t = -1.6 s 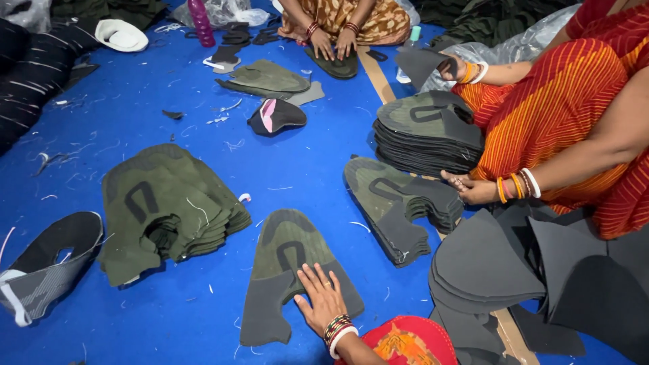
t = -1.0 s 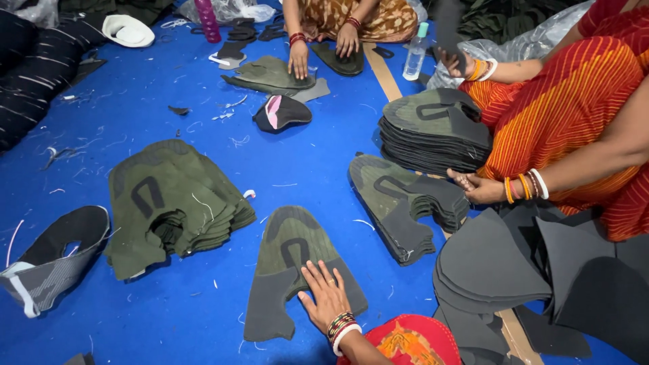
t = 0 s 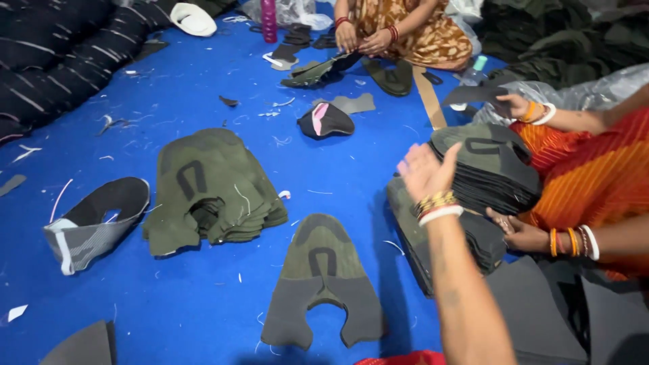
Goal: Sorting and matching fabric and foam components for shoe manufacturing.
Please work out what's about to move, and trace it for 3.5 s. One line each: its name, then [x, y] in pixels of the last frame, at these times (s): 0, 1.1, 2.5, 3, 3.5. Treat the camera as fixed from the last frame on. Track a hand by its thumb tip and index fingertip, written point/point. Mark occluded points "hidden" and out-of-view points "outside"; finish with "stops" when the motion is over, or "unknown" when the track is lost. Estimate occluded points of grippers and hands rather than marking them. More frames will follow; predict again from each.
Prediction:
olive green shoe upper: hidden hidden [392, 164] [306, 249] [302, 225]
right hand: [462, 146]/[420, 143] [325, 303]/[338, 274] [406, 156]/[411, 162] [368, 276]/[375, 243] [298, 276]/[301, 240]

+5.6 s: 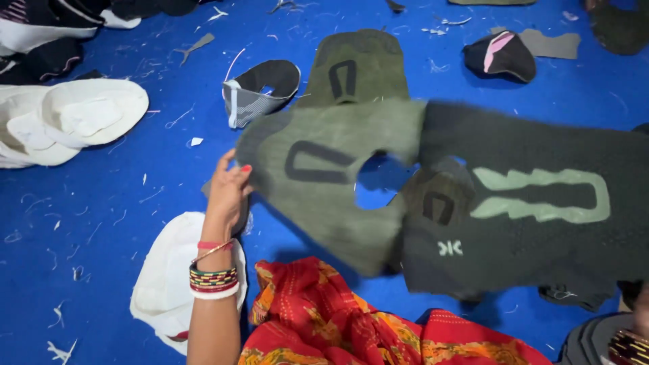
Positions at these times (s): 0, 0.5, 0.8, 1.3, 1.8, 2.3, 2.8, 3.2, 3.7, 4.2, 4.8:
olive green shoe upper: [324, 177] [251, 209] [254, 198] stops
olive green shoe upper: hidden hidden hidden [552, 218] [450, 244] [448, 202] [438, 211] [445, 206] stops
left hand: [248, 168]/[241, 150] [202, 191]/[210, 180] [213, 162]/[196, 153] [450, 264]/[476, 238] [399, 209]/[409, 186] [396, 210]/[416, 188] [391, 216]/[395, 211] [362, 209]/[370, 198] [358, 206]/[364, 199] [414, 240]/[428, 245] [385, 219]/[383, 209]

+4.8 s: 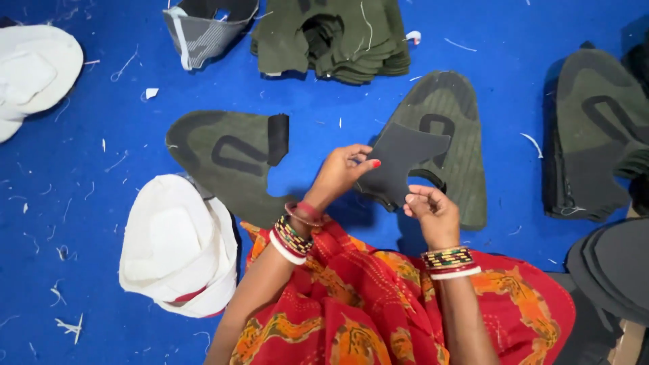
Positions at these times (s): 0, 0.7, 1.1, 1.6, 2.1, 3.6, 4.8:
dark grey foam heel piece: [403, 160] [387, 170] [382, 172] [402, 172] [386, 174] stops
left hand: [376, 164]/[373, 155] [369, 168]/[365, 159] [366, 169]/[361, 161] [390, 174]/[388, 151] [439, 195]/[439, 152] [438, 220]/[439, 187] [438, 219]/[442, 206]
right hand: [411, 199]/[410, 191] [399, 202]/[400, 197] [397, 202]/[398, 197] [402, 206]/[414, 209] [600, 322]/[610, 316] [486, 203]/[493, 195] [484, 199]/[492, 191]

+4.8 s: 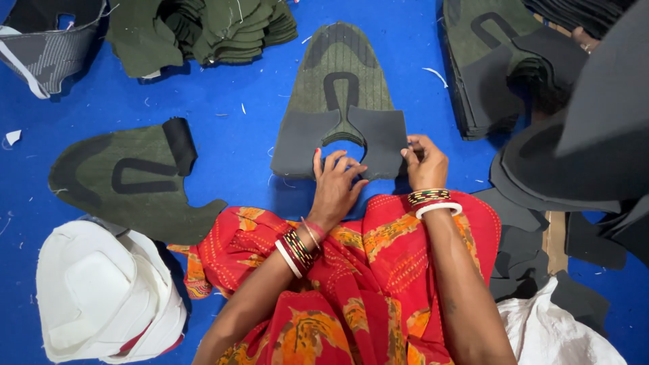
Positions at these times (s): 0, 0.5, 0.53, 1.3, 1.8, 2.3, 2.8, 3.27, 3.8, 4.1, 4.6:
olive green shoe upper: [132, 180] [132, 180] [132, 180] [140, 183] [102, 162] [97, 132] [329, 145] [356, 129] [353, 123] [356, 119] [355, 117]
dark grey foam heel piece: [379, 140] [352, 171] [352, 171] [352, 171] [352, 171] [352, 171] hidden hidden hidden hidden hidden
left hand: [365, 183]/[365, 169] [356, 163]/[354, 127] [352, 163]/[349, 126] [51, 175]/[28, 173] outside outside [178, 53]/[280, 91] [313, 133]/[308, 89] [319, 127]/[318, 98] [312, 131]/[310, 121] [271, 174]/[272, 152]
right hand: [404, 150]/[409, 140] [355, 160]/[362, 122] [352, 159]/[358, 121] [304, 148]/[300, 132] [210, 148]/[202, 121] [330, 181]/[322, 171] [378, 125]/[361, 110] [409, 131]/[415, 93] [393, 133]/[406, 107] [403, 137]/[402, 123] [517, 235]/[523, 240]

